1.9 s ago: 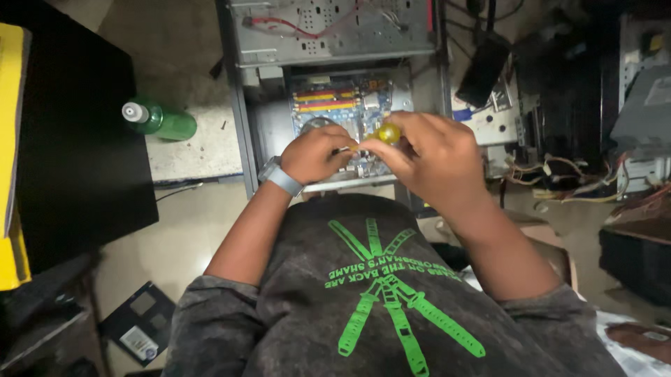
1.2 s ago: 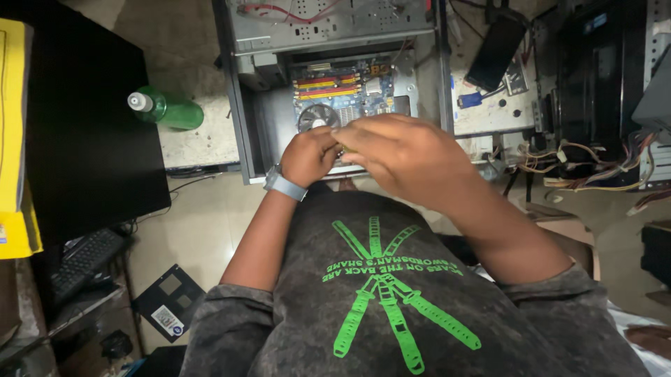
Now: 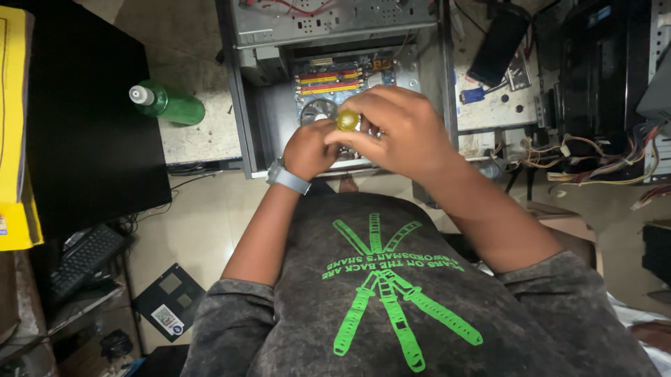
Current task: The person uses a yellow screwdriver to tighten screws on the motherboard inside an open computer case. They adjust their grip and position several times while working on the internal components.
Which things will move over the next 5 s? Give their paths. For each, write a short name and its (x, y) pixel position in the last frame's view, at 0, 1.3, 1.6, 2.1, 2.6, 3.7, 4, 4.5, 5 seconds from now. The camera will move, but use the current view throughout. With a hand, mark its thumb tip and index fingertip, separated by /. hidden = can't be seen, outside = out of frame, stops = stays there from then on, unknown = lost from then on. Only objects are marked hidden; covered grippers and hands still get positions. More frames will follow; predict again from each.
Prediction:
yellow screwdriver: (347, 123) hidden (343, 134) (346, 133) (353, 124) (358, 134) (358, 132) (357, 127) (355, 122)
right hand: (331, 143)/(347, 113) (344, 156)/(324, 125) (336, 152)/(341, 119) (331, 149)/(353, 123) (336, 143)/(357, 116) (348, 144)/(351, 123) (362, 137)/(349, 114) (356, 151)/(341, 123) (342, 137)/(368, 109)

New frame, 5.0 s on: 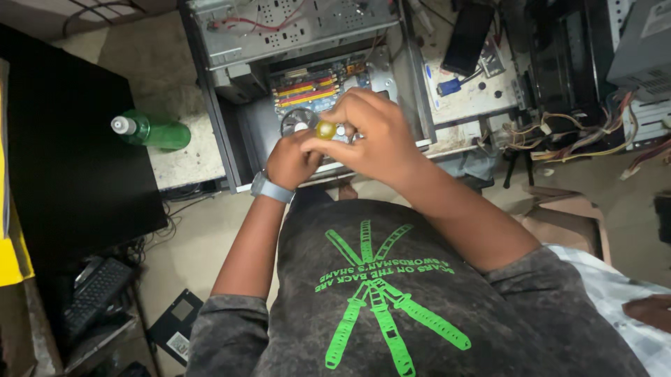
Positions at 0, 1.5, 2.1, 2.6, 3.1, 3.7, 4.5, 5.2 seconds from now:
yellow screwdriver: (325, 131) (323, 132) (323, 136) (322, 133) (326, 139) (329, 111) stops
left hand: (322, 149)/(323, 139) (321, 149)/(325, 131) (321, 144)/(324, 130) (321, 146)/(324, 130) (323, 148)/(329, 133) (314, 130)/(315, 111) (314, 134)/(318, 120) (314, 134)/(317, 124)
right hand: (306, 149)/(328, 118) (308, 152)/(315, 125) (319, 148)/(304, 126) (318, 143)/(315, 120) (316, 154)/(305, 126) (312, 124)/(306, 86) stops

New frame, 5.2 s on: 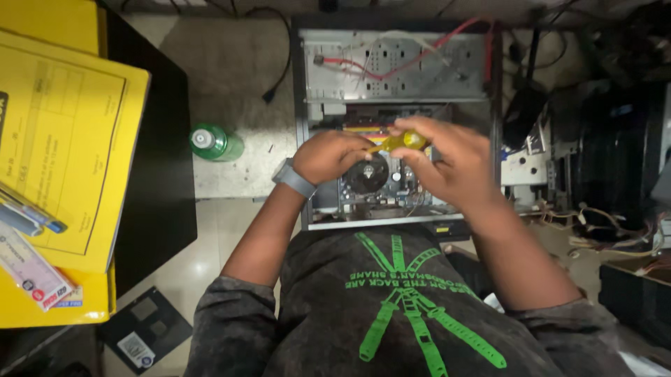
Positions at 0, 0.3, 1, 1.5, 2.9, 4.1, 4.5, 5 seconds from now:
yellow screwdriver: (397, 142) (399, 140) (401, 140) (389, 141) (391, 130) (387, 131) (395, 126) (385, 135)
right hand: (394, 152)/(401, 121) (391, 148)/(401, 125) (381, 151)/(411, 132) (401, 156)/(393, 128) (377, 141)/(413, 126) (396, 144)/(405, 115) (394, 138)/(422, 124) (404, 143)/(398, 115)

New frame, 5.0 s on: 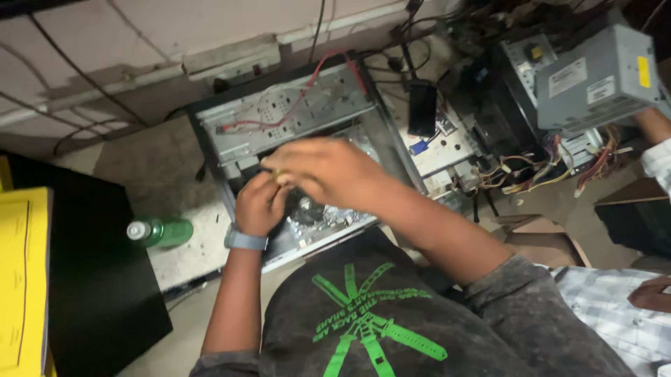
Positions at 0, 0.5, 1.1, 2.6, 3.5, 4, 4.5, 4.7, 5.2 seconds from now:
yellow screwdriver: (279, 176) (284, 164) (286, 165) (284, 164) (281, 175) (280, 163) (281, 162) (284, 163) (279, 170)
right hand: (278, 182)/(262, 162) (263, 184)/(292, 164) (257, 180)/(293, 161) (254, 181)/(281, 161) (275, 193)/(259, 170) (261, 185)/(284, 158) (264, 164)/(279, 149) (255, 173)/(286, 153) (269, 179)/(264, 155)

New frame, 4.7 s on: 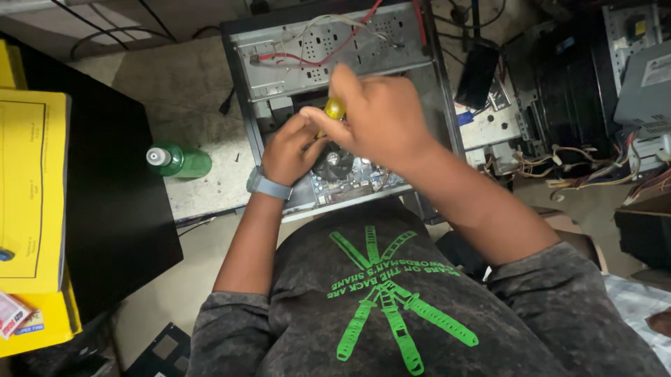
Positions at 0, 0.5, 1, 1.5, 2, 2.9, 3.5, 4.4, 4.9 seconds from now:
yellow screwdriver: (332, 111) (326, 117) (328, 119) (336, 108) (333, 112) (328, 111) (335, 112) (320, 120) (334, 103)
right hand: (306, 114)/(345, 98) (323, 124)/(323, 95) (320, 142)/(320, 110) (309, 122)/(350, 103) (308, 126)/(343, 104) (317, 131)/(316, 95) (304, 121)/(344, 107) (325, 133)/(303, 106) (306, 95)/(337, 91)

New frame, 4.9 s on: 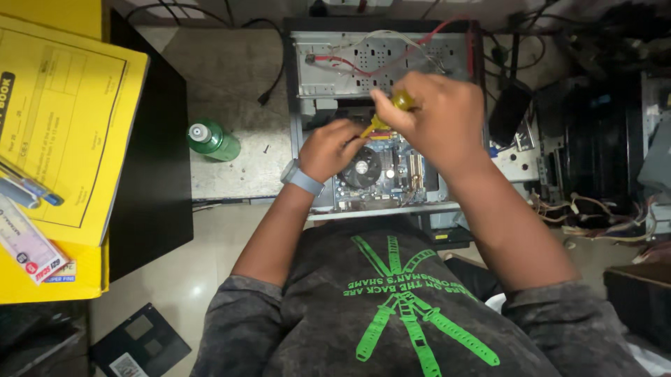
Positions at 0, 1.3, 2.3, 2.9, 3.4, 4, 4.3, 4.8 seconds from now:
yellow screwdriver: (388, 111) (398, 122) (371, 121) (364, 129) (358, 135) (367, 136) (371, 136) hidden
left hand: (366, 142)/(364, 131) (372, 149)/(370, 135) (374, 145)/(371, 116) (385, 137)/(386, 115) (377, 135)/(369, 112) (381, 132)/(377, 109) (373, 144)/(380, 125) (380, 133)/(375, 114)
right hand: (371, 96)/(401, 98) (379, 119)/(424, 114) (365, 139)/(373, 107) (357, 97)/(381, 131) (335, 160)/(356, 148) (342, 137)/(359, 125) (352, 155)/(360, 148) (337, 152)/(365, 127)

